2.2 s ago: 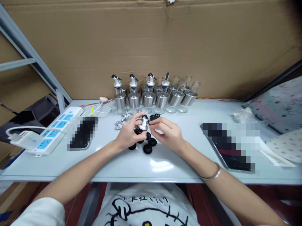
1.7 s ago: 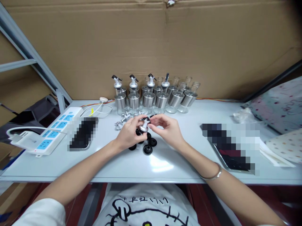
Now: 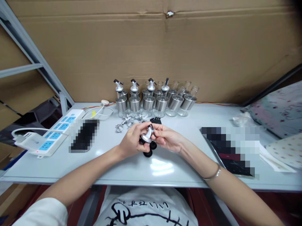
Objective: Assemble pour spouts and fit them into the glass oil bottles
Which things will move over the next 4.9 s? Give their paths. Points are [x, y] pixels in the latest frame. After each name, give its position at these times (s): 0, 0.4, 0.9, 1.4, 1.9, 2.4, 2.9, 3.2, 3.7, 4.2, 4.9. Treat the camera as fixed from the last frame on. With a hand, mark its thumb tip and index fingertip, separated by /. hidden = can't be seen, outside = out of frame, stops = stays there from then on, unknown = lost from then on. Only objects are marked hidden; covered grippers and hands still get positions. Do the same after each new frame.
silver pour spout with black lever and stopper: [148, 134] [147, 133] [149, 134] [187, 89] [192, 89] [179, 115] [169, 119] [168, 116] [175, 102] [160, 108] [157, 108]
glass oil bottle with steel sleeve: [175, 104] [175, 104] [175, 104] [175, 104] [178, 101] [160, 130] [153, 136] stops
left hand: [147, 141]/[150, 123] [145, 139]/[150, 116] [144, 139]/[152, 123] [145, 133]/[153, 133] [154, 155]/[157, 151] [151, 150]/[148, 148] [159, 150]/[153, 126] [159, 151]/[152, 132] [159, 152]/[153, 131] [159, 152]/[154, 131] [160, 150]/[156, 127]
right hand: [154, 133]/[147, 129] [152, 132]/[148, 130] [152, 127]/[148, 128] [182, 89]/[180, 88] [183, 89]/[185, 87] [164, 113]/[165, 112] [155, 119]/[156, 118] [164, 113]/[166, 102] [176, 100]/[175, 90] [159, 117]/[154, 110] [154, 123]/[155, 111]

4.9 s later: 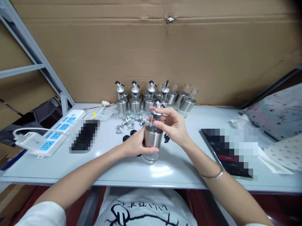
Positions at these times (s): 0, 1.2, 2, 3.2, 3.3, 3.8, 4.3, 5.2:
silver pour spout with black lever and stopper: [158, 110] [193, 92] [184, 90] [180, 87] stops
glass oil bottle with steel sleeve: [153, 138] [182, 115] [174, 109] [173, 105] stops
silver pour spout body: hidden hidden hidden [147, 124] [147, 126] [152, 128] [147, 131] [148, 128]
left hand: [160, 151]/[156, 128] [152, 147]/[159, 138] [153, 146]/[159, 135] [131, 121]/[133, 122] [131, 121]/[133, 122] [138, 127]/[140, 125] [147, 137]/[143, 131] [151, 140]/[147, 129]
right hand: [154, 124]/[155, 113] [183, 101]/[183, 95] [176, 107]/[179, 90] [149, 128]/[146, 122] [148, 130]/[145, 124] [152, 133]/[150, 128] [146, 136]/[147, 130] [151, 125]/[152, 124]

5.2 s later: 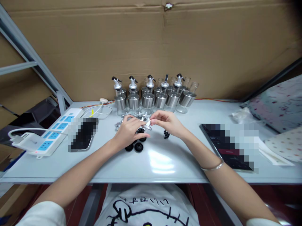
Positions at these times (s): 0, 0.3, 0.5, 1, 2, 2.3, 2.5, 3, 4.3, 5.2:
silver pour spout body: [148, 124] [149, 126] [150, 127] [150, 126] [150, 127] [150, 127] [150, 127] [150, 126] [149, 124] [157, 117]
small black plug: hidden hidden hidden [165, 131] [152, 119] [152, 118] [152, 119] hidden hidden hidden
left hand: [151, 136]/[146, 125] [150, 136]/[147, 127] [150, 137]/[146, 128] [150, 137]/[146, 128] [150, 137]/[146, 128] [150, 137]/[146, 128] [150, 138]/[146, 129] [150, 137]/[147, 127] [149, 134]/[147, 124] [143, 134]/[140, 136]
right hand: [150, 122]/[151, 121] [153, 120]/[153, 121] [160, 122]/[166, 127] [165, 129]/[170, 131] [154, 119]/[155, 120] [154, 118]/[157, 122] [153, 118]/[156, 122] [152, 114]/[148, 121] [151, 116]/[146, 121] [159, 105]/[157, 115]

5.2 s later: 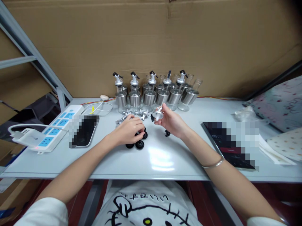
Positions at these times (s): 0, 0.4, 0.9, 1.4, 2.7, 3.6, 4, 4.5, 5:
silver pour spout body: [158, 114] [158, 118] [158, 118] [158, 117] [154, 116] [153, 118] [150, 120] [150, 122] [150, 123]
round black stopper: [143, 129] [147, 126] [149, 127] [151, 126] [149, 120] [150, 121] [148, 124] [148, 127] [147, 127]
left hand: [144, 132]/[141, 134] [143, 122]/[142, 126] [144, 123]/[143, 126] [147, 127]/[146, 128] [144, 123]/[144, 123] [145, 124]/[145, 124] [143, 127]/[149, 118] [142, 130]/[151, 122] [141, 129]/[149, 124]
right hand: [161, 102]/[158, 112] [158, 103]/[154, 114] [160, 102]/[157, 114] [162, 104]/[157, 112] [157, 109]/[156, 114] [155, 112]/[156, 115] [153, 115]/[153, 119] [153, 117]/[154, 120] [152, 119]/[153, 121]

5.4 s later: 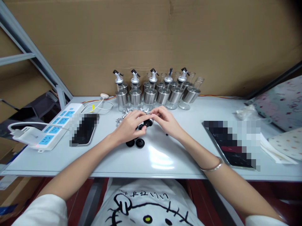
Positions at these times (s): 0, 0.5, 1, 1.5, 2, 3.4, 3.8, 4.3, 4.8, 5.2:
black flip lever: hidden hidden hidden hidden hidden hidden [162, 114] [165, 117] [163, 110] [152, 112]
left hand: [143, 125]/[152, 118] [147, 124]/[149, 113] [145, 124]/[140, 126] [145, 126]/[140, 128] [142, 128]/[139, 129] [145, 124]/[151, 117] [142, 125]/[150, 120] [147, 126]/[151, 120] [144, 126]/[150, 126] [144, 127]/[151, 120]
right hand: [150, 115]/[152, 116] [150, 124]/[149, 118] [150, 125]/[149, 118] [150, 126]/[147, 119] [149, 129]/[145, 121] [151, 122]/[151, 120] [165, 113]/[162, 115] [166, 118]/[167, 120] [165, 114]/[167, 115] [153, 118]/[155, 113]

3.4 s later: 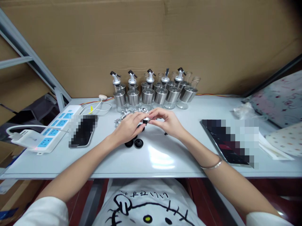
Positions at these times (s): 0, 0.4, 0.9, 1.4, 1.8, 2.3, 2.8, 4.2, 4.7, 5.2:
round black stopper: [145, 122] [142, 126] [143, 125] [142, 125] [142, 126] [140, 126] [140, 126] [142, 126] stops
black flip lever: hidden [160, 114] [164, 116] [161, 110] [150, 112] [149, 112] [147, 113] [149, 114] stops
left hand: [144, 124]/[149, 118] [141, 125]/[148, 121] [145, 126]/[149, 120] [142, 126]/[148, 126] [143, 127]/[149, 120] [141, 127]/[146, 105] [141, 126]/[148, 106] [144, 128]/[148, 111] stops
right hand: [149, 122]/[149, 120] [164, 113]/[161, 114] [165, 118]/[166, 119] [164, 114]/[165, 115] [150, 118]/[153, 113] [150, 118]/[150, 113] [148, 120]/[151, 117] [153, 116]/[146, 117] stops

